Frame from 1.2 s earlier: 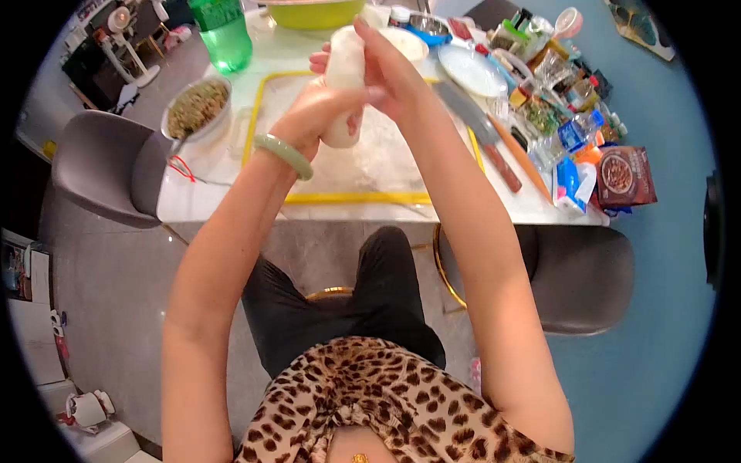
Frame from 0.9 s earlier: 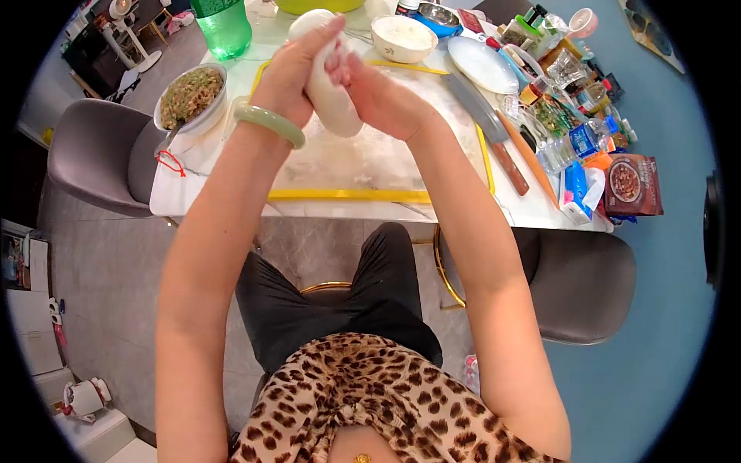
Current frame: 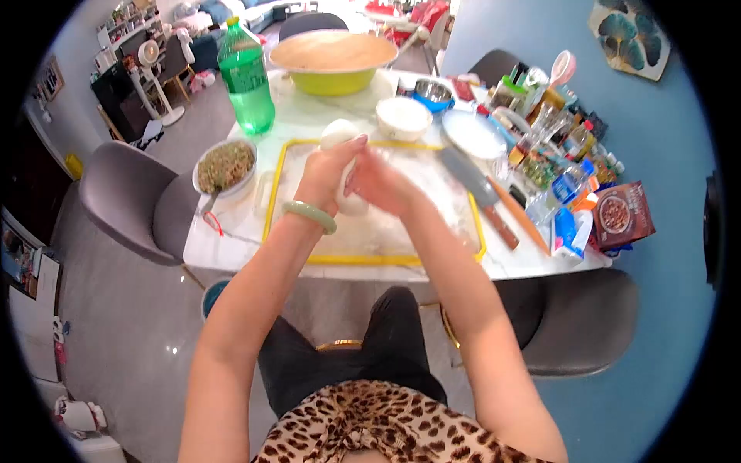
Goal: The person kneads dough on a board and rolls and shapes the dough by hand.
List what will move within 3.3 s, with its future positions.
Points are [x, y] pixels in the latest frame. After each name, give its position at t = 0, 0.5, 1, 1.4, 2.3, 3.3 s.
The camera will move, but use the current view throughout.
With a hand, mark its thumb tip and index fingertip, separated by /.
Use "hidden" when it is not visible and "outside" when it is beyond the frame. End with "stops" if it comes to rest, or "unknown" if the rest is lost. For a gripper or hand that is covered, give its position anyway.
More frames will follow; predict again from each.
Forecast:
white dough log: [346, 168] [371, 148] [355, 157] [375, 149] [368, 161] [366, 172]
left hand: [356, 121]/[350, 128] [328, 99]/[367, 119] [367, 78]/[360, 96] [324, 87]/[374, 112] [302, 77]/[352, 91] [318, 73]/[355, 88]
right hand: [353, 129]/[323, 148] [349, 80]/[346, 97] [341, 148]/[325, 149] [365, 87]/[355, 103] [357, 139]/[358, 160] [350, 156]/[354, 170]

